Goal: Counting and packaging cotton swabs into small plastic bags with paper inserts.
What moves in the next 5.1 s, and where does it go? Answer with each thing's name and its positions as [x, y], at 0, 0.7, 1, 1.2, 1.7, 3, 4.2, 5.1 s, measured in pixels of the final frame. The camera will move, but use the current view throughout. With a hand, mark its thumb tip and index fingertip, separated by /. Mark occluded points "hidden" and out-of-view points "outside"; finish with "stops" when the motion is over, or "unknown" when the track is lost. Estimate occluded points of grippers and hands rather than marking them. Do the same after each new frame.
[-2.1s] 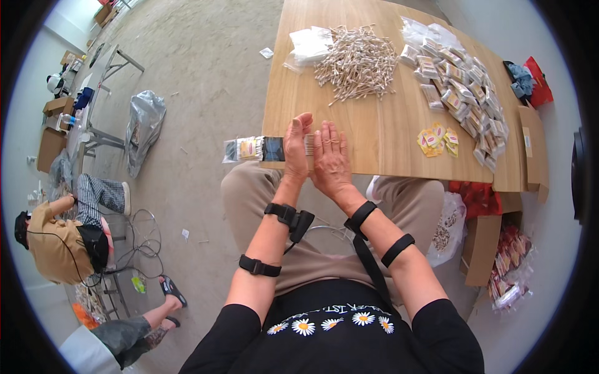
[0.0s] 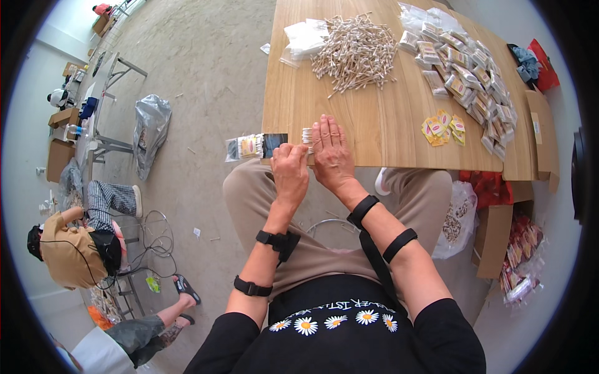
left hand: [304, 154]/[305, 147] [302, 151]/[303, 144] [300, 149]/[302, 139] [300, 149]/[301, 140] [299, 148]/[301, 138] [308, 153]/[302, 141] [288, 123]/[302, 115] [307, 155]/[304, 130]

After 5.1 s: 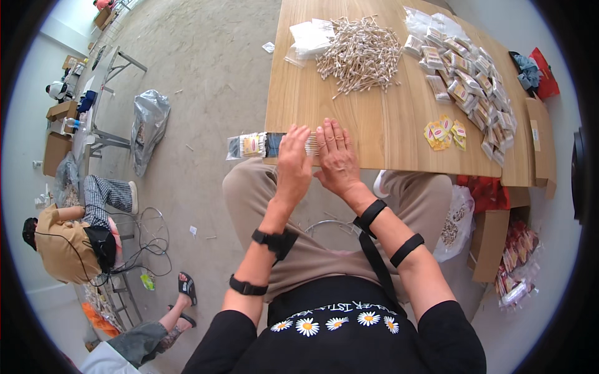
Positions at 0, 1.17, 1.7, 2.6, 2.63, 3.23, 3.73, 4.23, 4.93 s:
row of wooden cotton swabs: [314, 145] [316, 144] [327, 144] [314, 145] [314, 145] hidden hidden [318, 147] [316, 151]
left hand: [309, 156]/[306, 131] [311, 163]/[313, 133] [313, 162]/[313, 133] [304, 171]/[296, 136] [304, 171]/[295, 136] [315, 173]/[306, 138] [310, 168]/[310, 139] [274, 174]/[271, 171] [245, 142]/[253, 145]
right hand: [319, 168]/[320, 129] [325, 166]/[320, 133] [333, 173]/[343, 131] [323, 175]/[325, 132] [323, 175]/[325, 131] [319, 170]/[320, 136] [318, 176]/[319, 140] [324, 175]/[323, 135] [322, 177]/[322, 136]

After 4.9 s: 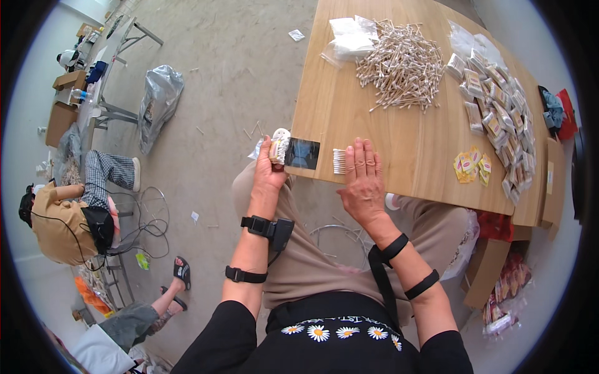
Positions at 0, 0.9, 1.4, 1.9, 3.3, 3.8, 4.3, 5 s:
row of wooden cotton swabs: [343, 162] [297, 151] [304, 149] [306, 150] [297, 148] [293, 149] [284, 150] hidden
left hand: [264, 137]/[273, 142] [267, 137]/[272, 137] [268, 136]/[268, 137] [270, 135]/[270, 137] [278, 134]/[279, 138] [270, 135]/[274, 136] [272, 138]/[275, 137] [276, 136]/[276, 137]
right hand: [343, 189]/[352, 148] [296, 179]/[300, 135] [306, 178]/[327, 130] [297, 179]/[318, 131] [299, 170]/[308, 137] [297, 178]/[306, 138] [292, 168]/[294, 136] [295, 175]/[292, 145]

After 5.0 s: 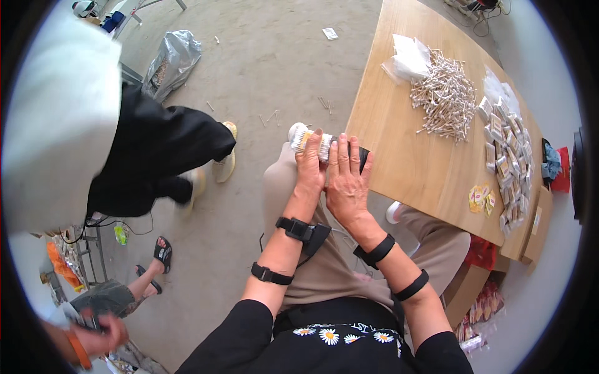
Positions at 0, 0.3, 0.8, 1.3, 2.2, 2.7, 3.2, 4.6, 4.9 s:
small clear bag of swabs with yellow insert: [309, 143] [309, 141] [295, 139] [258, 140] [340, 208] [344, 205] [358, 211] [392, 244] [401, 247]
left hand: [318, 132]/[315, 133] [318, 132]/[320, 135] [301, 129]/[306, 130] [263, 127]/[263, 129] [346, 185]/[348, 182] [345, 183]/[347, 189] [368, 199]/[369, 196] [388, 229]/[398, 215] [388, 230]/[381, 226]
right hand: [329, 177]/[336, 145] [323, 177]/[329, 145] [317, 174]/[315, 140] [299, 174]/[280, 139] [374, 224]/[380, 223] [384, 224]/[385, 227] [379, 229]/[381, 230] [412, 241]/[415, 241] [384, 261]/[397, 238]

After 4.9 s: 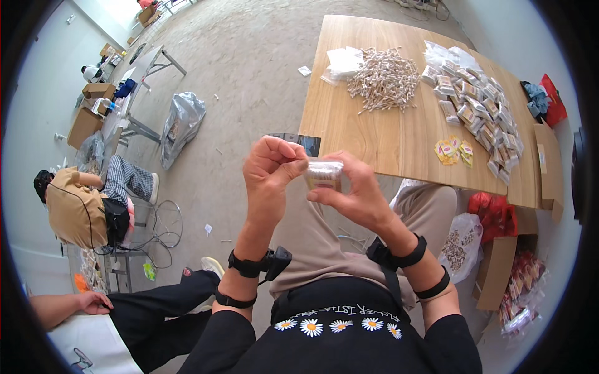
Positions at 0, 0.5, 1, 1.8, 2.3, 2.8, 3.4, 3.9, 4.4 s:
small clear bag of swabs with yellow insert: [324, 175] [325, 183] [325, 187] [333, 177] [334, 175] [332, 180] [336, 219] [348, 209] [365, 193]
left hand: [303, 160]/[289, 154] [313, 176]/[314, 159] [318, 180]/[320, 159] [310, 170]/[303, 150] [311, 169]/[305, 144] [331, 194]/[333, 177] [334, 229]/[340, 217] [338, 222]/[341, 214] [357, 207]/[362, 196]
right hand: [316, 191]/[321, 171] [315, 201]/[320, 193] [315, 205]/[319, 196] [323, 194]/[322, 186] [322, 191]/[321, 180] [343, 171]/[342, 163] [337, 210]/[347, 210] [340, 210]/[334, 186] [373, 175]/[362, 169]

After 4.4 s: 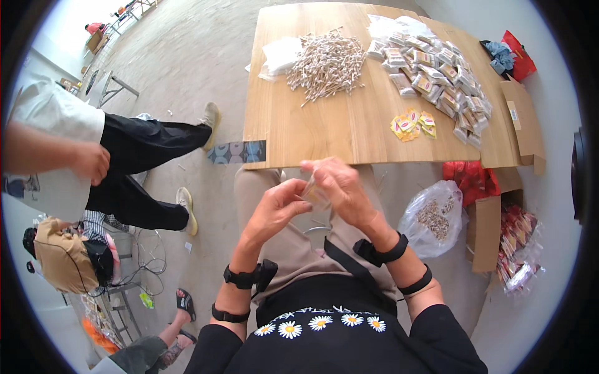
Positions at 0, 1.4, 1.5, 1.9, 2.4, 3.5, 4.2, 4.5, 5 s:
small clear bag of swabs with yellow insert: [316, 192] [382, 138] [381, 141] [356, 168] [350, 167] [341, 193] [349, 172] [343, 183] [344, 197]
left hand: [312, 208]/[316, 194] [319, 186]/[319, 175] [323, 179]/[322, 166] [350, 182]/[344, 162] [336, 180]/[333, 169] [343, 184]/[342, 170] [338, 189]/[334, 174] [339, 193]/[337, 185] [339, 200]/[338, 195]
right hand: [319, 174]/[309, 167] [395, 121]/[382, 124] [398, 122]/[378, 123] [378, 139]/[355, 140] [336, 179]/[329, 160] [326, 210]/[324, 207] [342, 177]/[331, 156] [351, 171]/[333, 165] [348, 171]/[329, 175]

